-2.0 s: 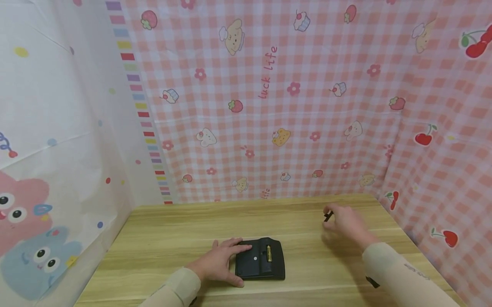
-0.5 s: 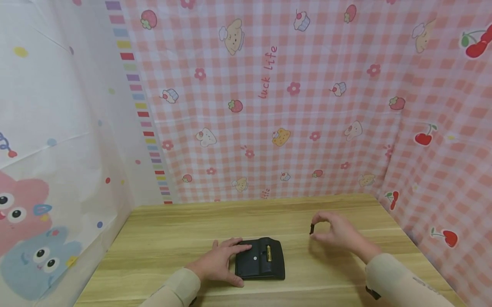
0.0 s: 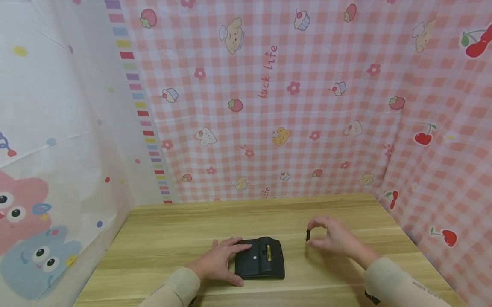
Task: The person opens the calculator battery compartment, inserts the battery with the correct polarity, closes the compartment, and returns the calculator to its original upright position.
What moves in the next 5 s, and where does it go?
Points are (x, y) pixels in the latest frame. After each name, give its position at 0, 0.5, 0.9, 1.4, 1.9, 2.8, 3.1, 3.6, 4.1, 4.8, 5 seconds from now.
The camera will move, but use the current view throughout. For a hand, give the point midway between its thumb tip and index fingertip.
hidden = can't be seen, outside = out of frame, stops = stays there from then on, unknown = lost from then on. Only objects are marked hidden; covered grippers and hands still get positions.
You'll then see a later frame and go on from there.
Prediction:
small black battery cover: (308, 235) (306, 238) (302, 243) (298, 249) (292, 254) (277, 254) (275, 253) stops
right hand: (304, 233) (302, 236) (298, 241) (294, 246) (288, 252) (274, 253) (271, 252) (271, 250) (269, 250) stops

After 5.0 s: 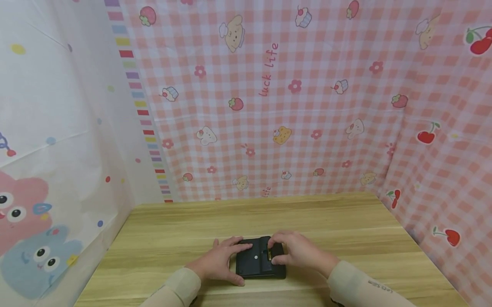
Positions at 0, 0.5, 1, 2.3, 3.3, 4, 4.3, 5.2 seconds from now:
right hand: (268, 250) (266, 250) (265, 252) (266, 253) (266, 252) (264, 244) (274, 233) (273, 244)

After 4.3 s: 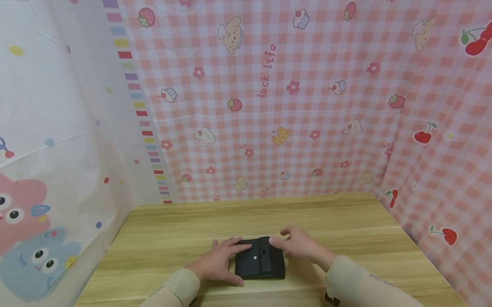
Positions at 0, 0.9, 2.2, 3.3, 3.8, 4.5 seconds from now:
right hand: (273, 233) (272, 244) (269, 246) (269, 246) (269, 246) (275, 239)

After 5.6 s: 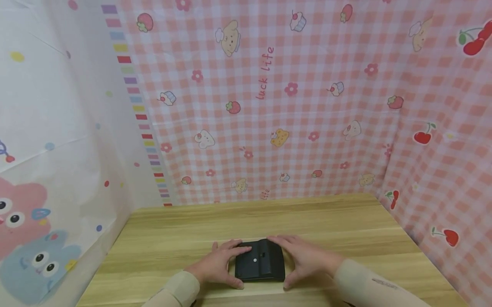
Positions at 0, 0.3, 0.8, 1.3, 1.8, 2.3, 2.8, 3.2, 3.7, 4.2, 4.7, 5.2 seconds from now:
black calculator: (260, 261) (260, 261) (260, 261) (260, 261) (260, 261) (261, 258) (264, 250) (264, 246) (265, 242) (262, 240) (262, 237) (261, 235)
small black battery cover: (267, 256) (267, 256) (267, 256) (267, 256) (267, 256) (268, 253) (271, 244) (273, 240) (274, 237) (273, 235) hidden hidden
right hand: (273, 255) (269, 256) (267, 256) (267, 257) (267, 256) (268, 254) (273, 246) (274, 243) (275, 239) (276, 235) (275, 229) (278, 222)

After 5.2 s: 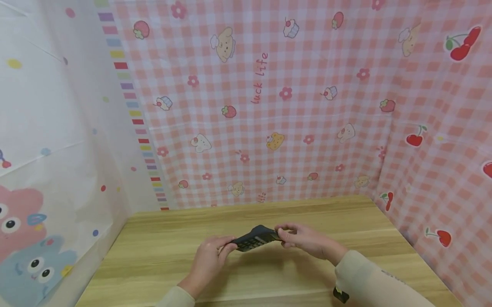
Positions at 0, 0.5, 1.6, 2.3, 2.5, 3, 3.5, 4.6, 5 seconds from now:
black calculator: (257, 238) (258, 239) (265, 248) (262, 239) (259, 235) stops
left hand: (237, 238) (237, 237) (245, 250) (246, 246) (244, 243) (245, 243) (242, 241) (238, 237) (240, 241)
right hand: (274, 224) (276, 226) (277, 223) (275, 217) (272, 217) (274, 220) (271, 239) (273, 246) (273, 247)

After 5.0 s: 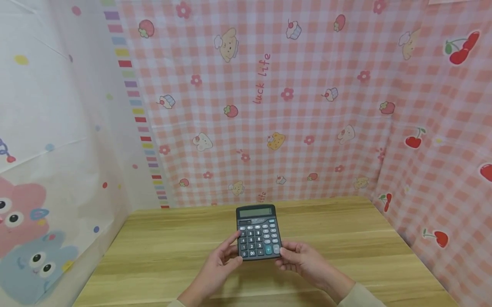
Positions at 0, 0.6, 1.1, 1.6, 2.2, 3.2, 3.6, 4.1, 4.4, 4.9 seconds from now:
black calculator: (258, 233) (259, 235) (259, 234) (260, 228) (262, 214) (263, 218) (264, 218) stops
left hand: (241, 239) (241, 241) (241, 239) (243, 232) (245, 214) (248, 217) (248, 219) (249, 224) (249, 224) (248, 219)
right hand: (272, 245) (275, 238) (275, 238) (275, 230) (274, 213) (273, 217) (274, 219) (275, 221) (276, 222) (276, 215)

